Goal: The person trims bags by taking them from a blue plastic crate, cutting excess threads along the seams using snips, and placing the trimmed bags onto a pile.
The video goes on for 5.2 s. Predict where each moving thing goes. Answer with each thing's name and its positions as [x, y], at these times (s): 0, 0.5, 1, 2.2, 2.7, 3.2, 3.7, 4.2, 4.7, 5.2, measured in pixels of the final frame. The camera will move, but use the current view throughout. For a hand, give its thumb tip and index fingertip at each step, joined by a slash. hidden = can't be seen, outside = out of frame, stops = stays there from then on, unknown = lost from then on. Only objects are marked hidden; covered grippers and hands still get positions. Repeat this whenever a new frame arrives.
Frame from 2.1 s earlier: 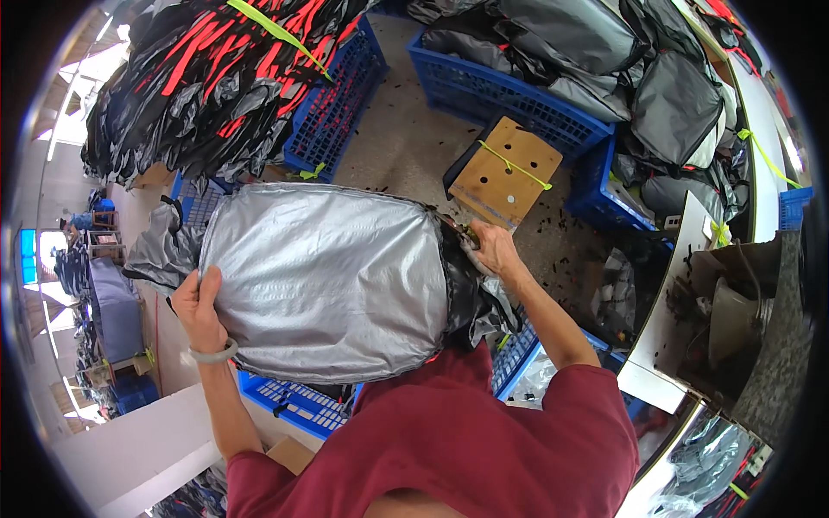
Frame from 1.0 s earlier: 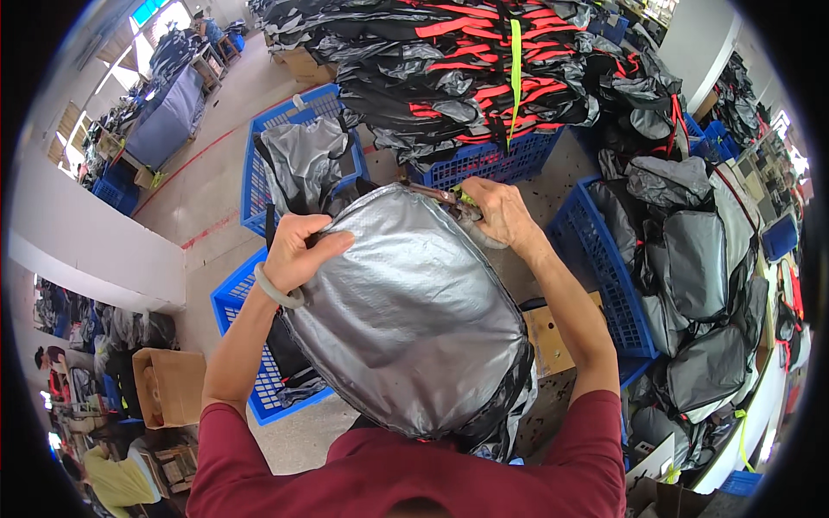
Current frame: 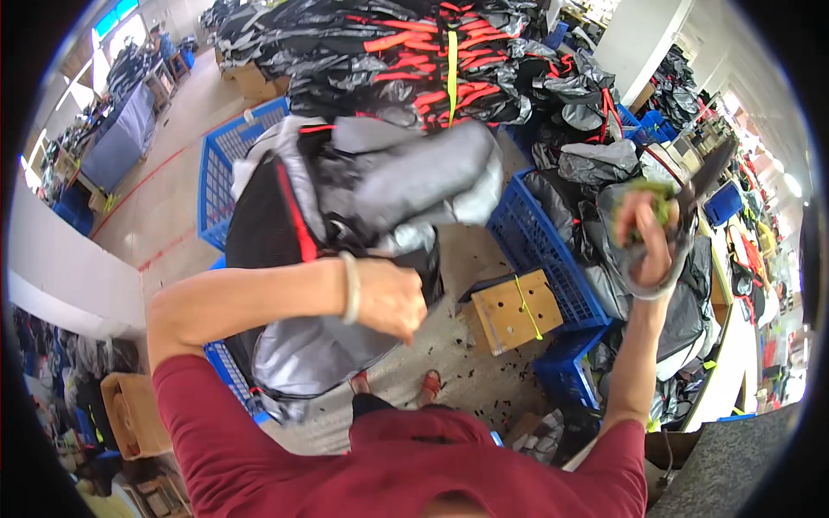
metal scissors with wrapped handles: [680, 210] [470, 268] [458, 269] [446, 249] [454, 245] [450, 232] [308, 221] [299, 230] [297, 232] [292, 235]
silver inside-out bag: [343, 246] [346, 336] [350, 321] [356, 311] [353, 304] [348, 296] [335, 303] [324, 306] [317, 306] [312, 308]
left hand: [405, 337]/[395, 310] [430, 368]/[434, 356] [266, 297]/[266, 306] [264, 301]/[261, 297] [266, 289]/[266, 289] [265, 271]/[267, 277] [271, 276]/[275, 278] [272, 279]/[277, 278] [270, 286]/[272, 275] [267, 293]/[266, 278]
right hand: [641, 209]/[630, 212] [441, 297]/[447, 291] [436, 292]/[450, 287] [467, 261]/[463, 241] [464, 254]/[466, 245] [464, 239]/[464, 229] [329, 212]/[313, 201] [312, 220]/[296, 213] [309, 223]/[299, 215] [305, 220]/[292, 218]

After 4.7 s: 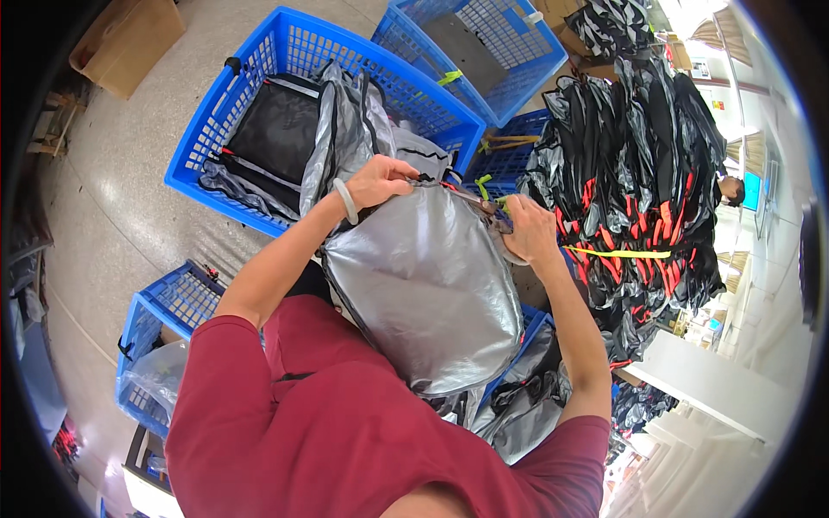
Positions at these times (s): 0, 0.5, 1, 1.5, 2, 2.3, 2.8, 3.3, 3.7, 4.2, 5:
metal scissors with wrapped handles: [490, 207] [481, 196] [459, 172] [453, 182] [495, 370] [533, 449] outside [525, 468] [520, 347] [482, 283] [460, 200]
silver inside-out bag: [422, 285] [421, 285] [417, 283] [416, 288] [449, 288] [557, 420] outside [505, 512] stops
silver inside-out bag: [282, 139] [282, 139] [282, 139] [282, 139] [282, 139] [282, 139] [282, 139] [282, 139] [282, 139] [310, 144] [465, 158]
left hand: [410, 190]/[420, 180] [399, 192]/[414, 174] [403, 188]/[415, 174] [400, 191]/[412, 173] [440, 175]/[435, 173] [640, 382]/[637, 372] outside [388, 287]/[387, 289] [285, 196]/[278, 197] [238, 181]/[226, 191] [395, 339]/[388, 333]
right hand: [505, 223]/[513, 210] [505, 211]/[506, 197] [492, 183]/[486, 162] [487, 189]/[483, 172] [493, 354]/[502, 358] [536, 440]/[537, 441] outside [528, 456]/[525, 460] [514, 336]/[510, 340] [475, 273]/[480, 279] [417, 213]/[441, 211]

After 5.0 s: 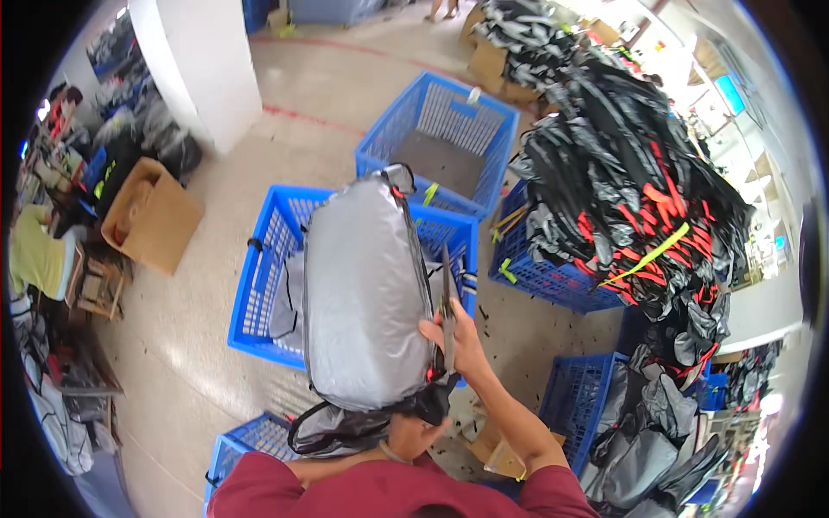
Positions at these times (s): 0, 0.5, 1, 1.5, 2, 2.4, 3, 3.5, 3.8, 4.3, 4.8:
metal scissors with wrapped handles: [447, 304] [525, 406] [552, 468] [488, 493] [491, 488] [491, 488] [503, 474] [508, 470] [531, 475] [550, 438] [561, 348]
silver inside-out bag: [367, 298] [421, 329] [493, 373] [471, 370] [465, 368] [465, 368] [462, 365] [460, 364] [458, 356] [452, 368] [455, 369]
left hand: [444, 428]/[438, 424] [484, 282]/[464, 263] [605, 377]/[580, 365] [580, 376]/[563, 364] [574, 370]/[557, 360] [576, 368]/[557, 360] [571, 356]/[553, 351] [568, 353]/[553, 348] [562, 345]/[550, 334] [537, 341]/[522, 326] [529, 331]/[510, 316]
right hand: [418, 326]/[438, 318] [511, 409]/[523, 407] [545, 464]/[551, 462] [481, 496]/[480, 500] [481, 494]/[485, 496] [486, 491]/[482, 496] [495, 482]/[499, 485] [502, 474]/[501, 480] [517, 467]/[518, 470] [541, 438]/[554, 438] [556, 368]/[572, 358]

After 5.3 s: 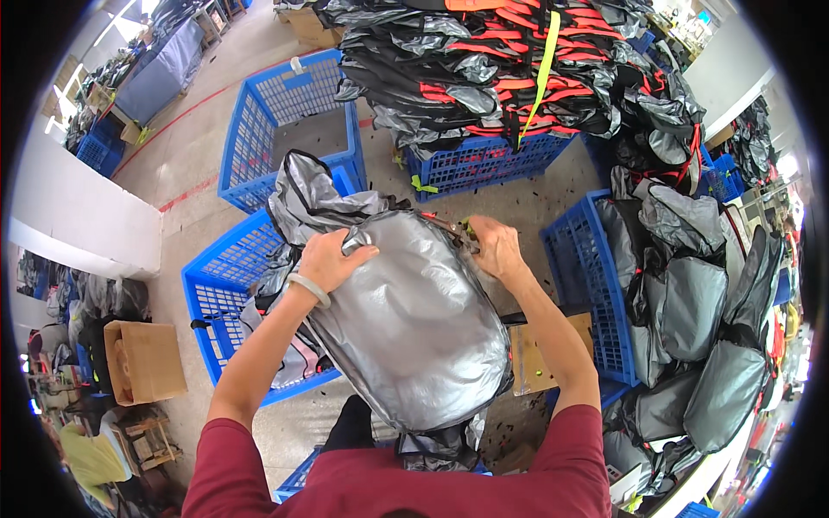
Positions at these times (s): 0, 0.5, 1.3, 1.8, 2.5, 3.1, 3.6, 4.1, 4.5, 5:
metal scissors with wrapped handles: [459, 232] [439, 208] [426, 334] [553, 395] [508, 319] [568, 411] [521, 411] [558, 382] [488, 243] [497, 246]
silver inside-out bag: [412, 321] [402, 320] [309, 253] [332, 405] [373, 361] [437, 378] [412, 340] [425, 335] [409, 348] [408, 353]
left hand: [374, 252]/[351, 249] [365, 254]/[340, 253] [338, 113]/[295, 112] [415, 499]/[415, 487] [295, 265]/[281, 266] [431, 191]/[395, 187] [422, 205]/[385, 202] [409, 209]/[401, 208] [406, 223]/[401, 220] [419, 225]/[416, 225]
right hand: [475, 245]/[481, 236] [460, 222]/[458, 197] [408, 332]/[414, 335] [480, 412]/[499, 381] [478, 336]/[504, 327] [549, 405]/[556, 412] [514, 422]/[532, 421] [547, 388]/[563, 380] [513, 269]/[524, 249] [520, 266]/[529, 251]

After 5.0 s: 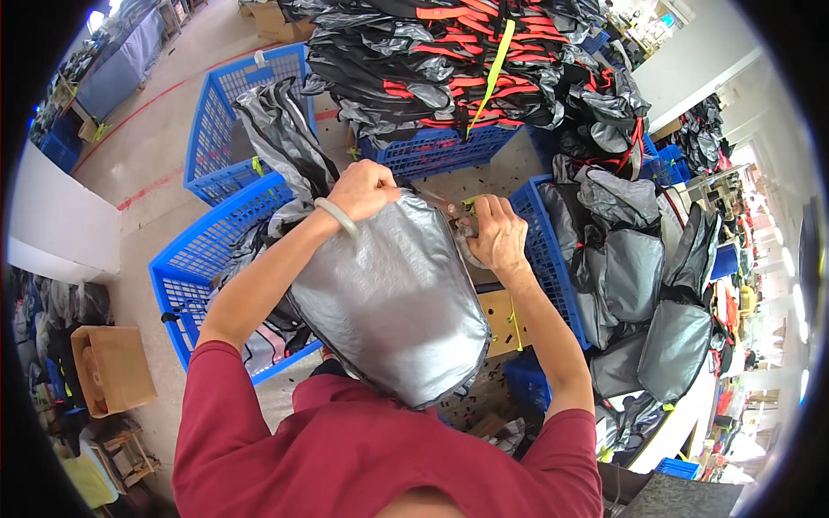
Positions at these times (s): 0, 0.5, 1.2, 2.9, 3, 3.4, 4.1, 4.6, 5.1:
metal scissors with wrapped handles: [456, 211] [506, 289] hidden hidden hidden [449, 234] [492, 391] [492, 431] [493, 373]
silver inside-out bag: [391, 298] [378, 289] [751, 199] hidden hidden [654, 432] stops
silver inside-out bag: hidden hidden hidden [265, 259] [255, 260] [243, 306] [415, 398] [430, 394] [454, 320]
left hand: [395, 195]/[392, 196] [362, 183]/[361, 184] unknown
right hand: [475, 227]/[482, 213] [490, 289]/[508, 282] [763, 435]/[769, 425] [498, 340]/[503, 328] [492, 335]/[496, 322] [448, 220]/[431, 218] [469, 395]/[484, 396] [465, 420]/[479, 426] [469, 371]/[477, 377]

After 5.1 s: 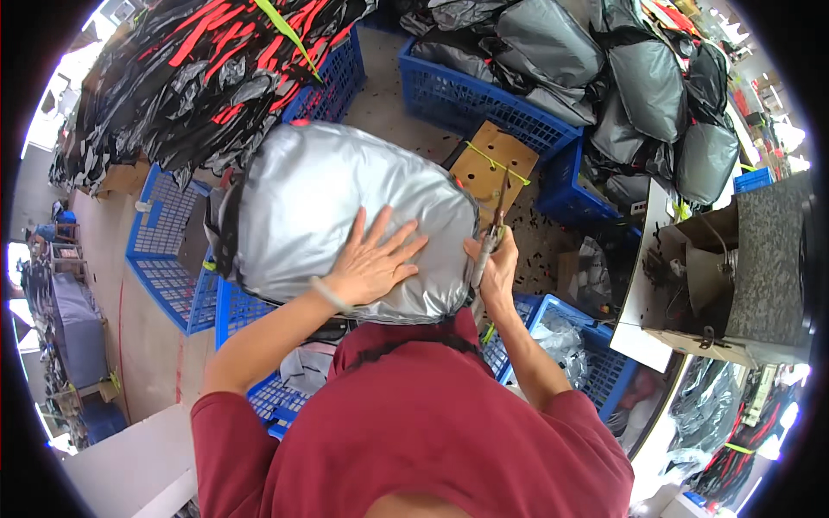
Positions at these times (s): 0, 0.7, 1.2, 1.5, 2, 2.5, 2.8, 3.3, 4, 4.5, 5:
metal scissors with wrapped handles: [495, 227] [520, 201] [489, 235] [486, 236] [476, 212] [466, 208] [460, 210] [349, 126] [304, 137] [280, 136] [299, 125]
silver inside-out bag: [352, 223] [358, 225] [360, 235] [360, 235] [353, 230] [345, 225] [341, 221] [326, 208] [318, 208] [315, 213] [304, 227]
left hand: [411, 257]/[418, 222] [439, 272]/[440, 233] [436, 283]/[438, 245] [434, 283]/[436, 246] unknown
right hand: [472, 244]/[486, 243] [507, 209]/[516, 201] [489, 251]/[500, 244] [496, 250]/[499, 243] [483, 224]/[487, 214] [472, 217]/[479, 215] [465, 209]/[469, 207] [363, 128]/[356, 109] [322, 132]/[315, 122] [297, 130]/[283, 120] [304, 138]/[304, 129]

